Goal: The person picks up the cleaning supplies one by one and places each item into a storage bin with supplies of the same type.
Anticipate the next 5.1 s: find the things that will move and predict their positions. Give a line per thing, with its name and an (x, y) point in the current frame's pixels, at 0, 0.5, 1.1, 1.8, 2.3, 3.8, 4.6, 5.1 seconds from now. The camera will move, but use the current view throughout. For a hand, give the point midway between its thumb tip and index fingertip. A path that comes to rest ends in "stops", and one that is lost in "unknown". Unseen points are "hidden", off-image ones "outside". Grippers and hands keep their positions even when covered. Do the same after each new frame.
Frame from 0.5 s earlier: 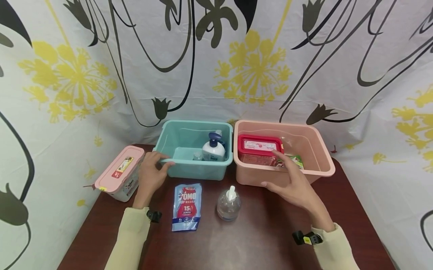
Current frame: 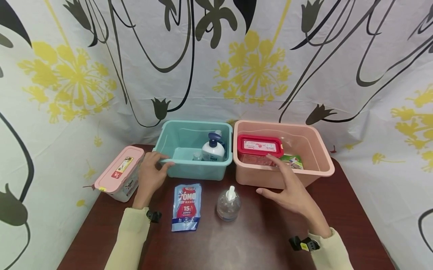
right hand: (267, 173) (263, 178) (258, 183) (249, 190) (240, 193) (229, 200) stops

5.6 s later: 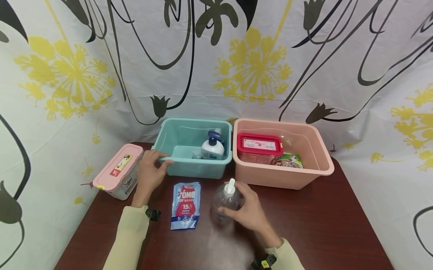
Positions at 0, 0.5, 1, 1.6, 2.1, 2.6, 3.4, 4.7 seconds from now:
clear pump bottle with white pump: (227, 200) (229, 191) (229, 180) (228, 172) (226, 164) (221, 155) (214, 141) (202, 130)
right hand: (226, 195) (228, 187) (230, 176) (229, 168) (226, 161) (222, 150) (213, 137) (201, 124)

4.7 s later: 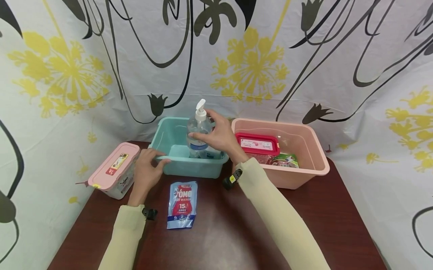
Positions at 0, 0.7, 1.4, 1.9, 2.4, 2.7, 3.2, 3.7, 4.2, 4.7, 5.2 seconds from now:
clear pump bottle with white pump: (200, 129) (192, 128) (187, 130) (185, 132) (182, 133) (182, 135) (180, 146) stops
right hand: (199, 123) (191, 120) (186, 123) (184, 127) (182, 128) (182, 130) (181, 128) (182, 126) (187, 128) (194, 132) (199, 135)

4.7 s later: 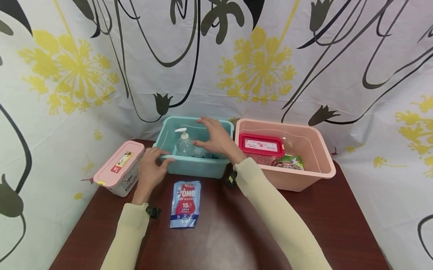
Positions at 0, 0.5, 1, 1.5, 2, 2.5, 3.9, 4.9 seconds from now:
right hand: (199, 131) (204, 135) (209, 138) (217, 142) (227, 144) (240, 146) (275, 152) (295, 166)

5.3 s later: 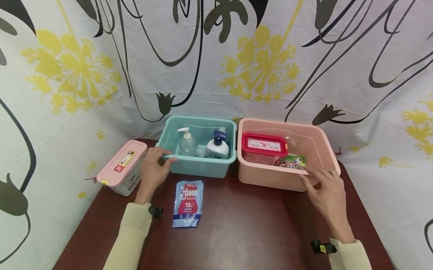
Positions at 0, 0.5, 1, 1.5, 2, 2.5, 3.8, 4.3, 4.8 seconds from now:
left hand: (178, 156) (179, 157) (178, 156) (175, 149) (165, 150) (157, 152) (139, 158) stops

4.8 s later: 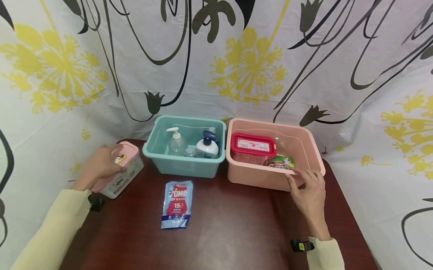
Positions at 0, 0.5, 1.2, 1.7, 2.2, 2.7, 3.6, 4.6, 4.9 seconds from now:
plastic box with pink lid: (117, 170) (117, 167) (111, 158) (108, 154) (109, 150) (112, 148) (130, 140) (152, 138) (157, 138)
left hand: (128, 158) (126, 156) (119, 147) (116, 143) (113, 138) (120, 138) (137, 130) (161, 130) (167, 129)

